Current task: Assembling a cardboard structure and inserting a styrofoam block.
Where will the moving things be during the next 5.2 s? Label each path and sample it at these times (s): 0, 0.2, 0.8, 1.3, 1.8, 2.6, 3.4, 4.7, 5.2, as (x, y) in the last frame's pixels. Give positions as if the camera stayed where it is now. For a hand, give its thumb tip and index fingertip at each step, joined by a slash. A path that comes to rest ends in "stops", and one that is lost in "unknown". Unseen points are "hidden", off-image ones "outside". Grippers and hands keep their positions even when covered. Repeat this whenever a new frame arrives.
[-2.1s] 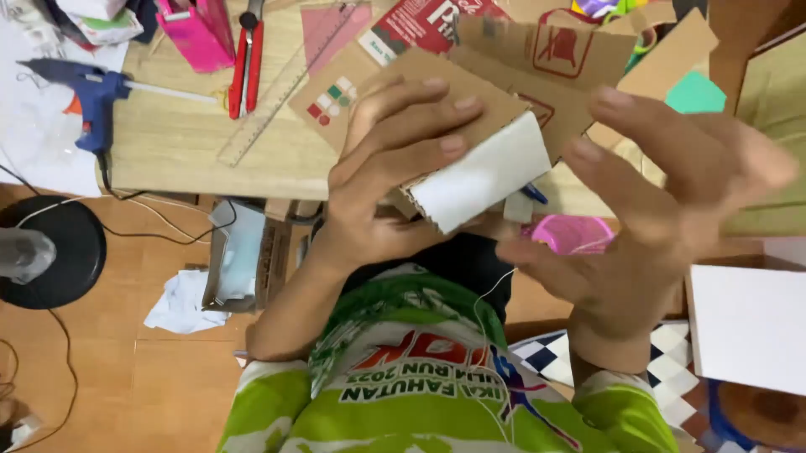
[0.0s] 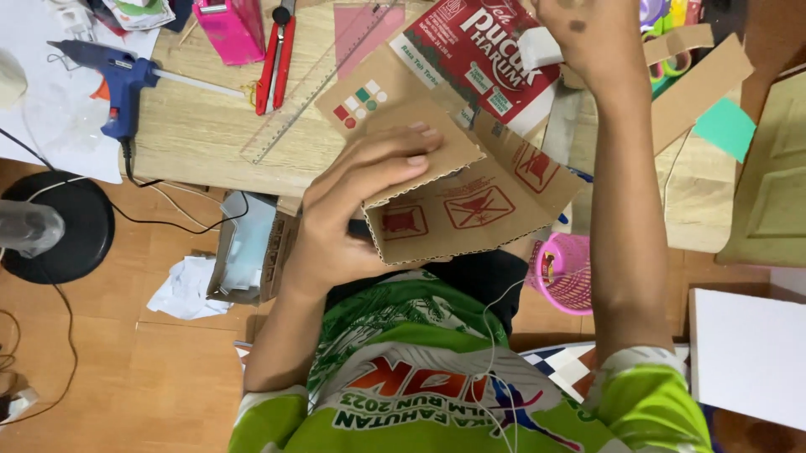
folded brown cardboard sleeve: (460, 189) (454, 180) (425, 191) (439, 202) (425, 190) (445, 189) (455, 208) (478, 238) (494, 247)
white styrofoam block: hidden (553, 18) (481, 193) (447, 233) (444, 248) (421, 246) (460, 287) (482, 314) (505, 314)
left hand: (453, 255)/(423, 162) (449, 248)/(412, 139) (455, 250)/(418, 140) (462, 275)/(439, 189) (454, 265)/(440, 208) (441, 266)/(420, 208) (466, 304)/(464, 252) (485, 334)/(480, 269) (519, 340)/(500, 268)

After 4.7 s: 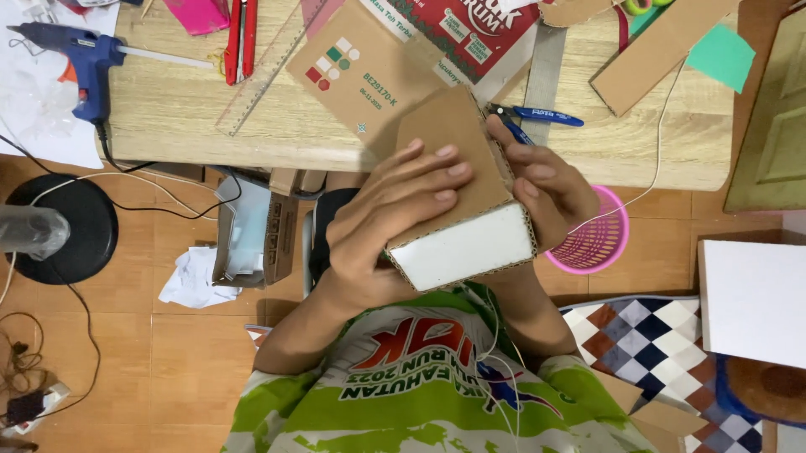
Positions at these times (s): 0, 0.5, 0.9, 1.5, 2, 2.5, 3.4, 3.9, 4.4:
folded brown cardboard sleeve: (453, 170) (470, 177) (441, 161) (401, 137) (422, 162) (433, 155) (516, 129) (537, 145) (479, 137)
white styrofoam block: (462, 248) (484, 244) (449, 236) hidden hidden hidden hidden hidden hidden
left hand: (460, 260)/(452, 195) (499, 269)/(470, 189) (472, 254)/(451, 183) (449, 264)/(445, 269) (481, 291)/(474, 285) (459, 265)/(445, 247) (487, 267)/(462, 218) (430, 258)/(421, 241) (407, 245)/(423, 226)
right hand: (520, 182)/(527, 171) (538, 196)/(538, 181) (448, 239)/(513, 166) (543, 185)/(519, 110) (508, 153)/(476, 94) (505, 221)/(487, 118) (486, 208)/(574, 114) (655, 127)/(623, 58) (603, 110)/(597, 93)

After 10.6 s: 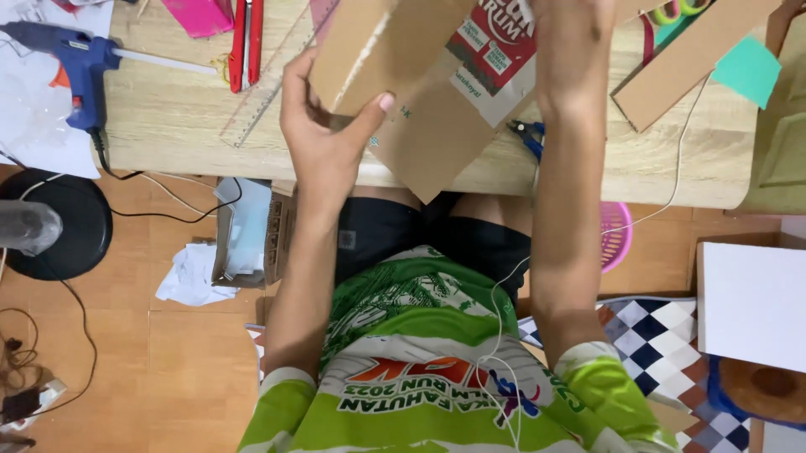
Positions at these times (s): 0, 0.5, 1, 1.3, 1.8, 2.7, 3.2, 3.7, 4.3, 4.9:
folded brown cardboard sleeve: (378, 53) (438, 123) (452, 126) (470, 124) (493, 124) (420, 196) (413, 191) (520, 145) (475, 148) (466, 100)
left hand: (388, 96)/(334, 47) (430, 177)/(394, 105) (470, 179)/(408, 100) (479, 181)/(411, 87) (478, 214)/(419, 129) (419, 129)/(388, 135) (423, 113)/(423, 102) unknown

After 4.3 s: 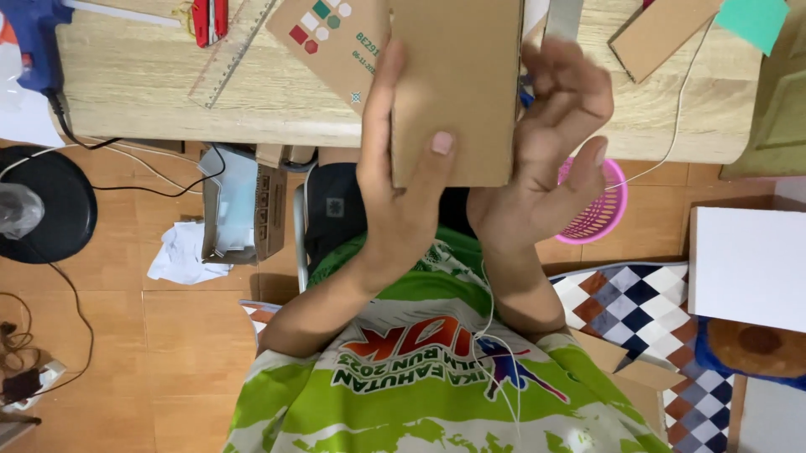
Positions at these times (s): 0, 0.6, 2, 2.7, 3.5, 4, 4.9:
folded brown cardboard sleeve: (453, 88) (442, 34) (505, 80) (482, 73) outside outside outside
white styrofoam block: hidden (443, 115) hidden (603, 142) hidden hidden hidden
left hand: (441, 134)/(395, 53) (371, 90)/(399, 47) (44, 58)/(41, 64) (38, 57)/(33, 56) outside outside outside
right hand: (595, 149)/(584, 68) (391, 173)/(473, 60) (545, 198)/(656, 90) (529, 185)/(663, 107) outside outside outside

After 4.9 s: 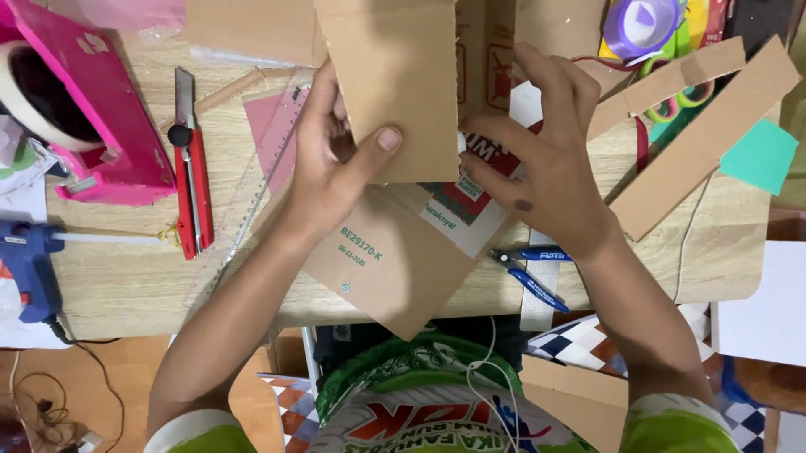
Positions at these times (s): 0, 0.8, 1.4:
folded brown cardboard sleeve: (403, 82) (408, 59) (455, 188)
left hand: (395, 131)/(370, 44) (399, 155)/(377, 65) (394, 142)/(347, 20)
right hand: (459, 142)/(467, 126) (539, 140)/(560, 51) (539, 145)/(540, 153)

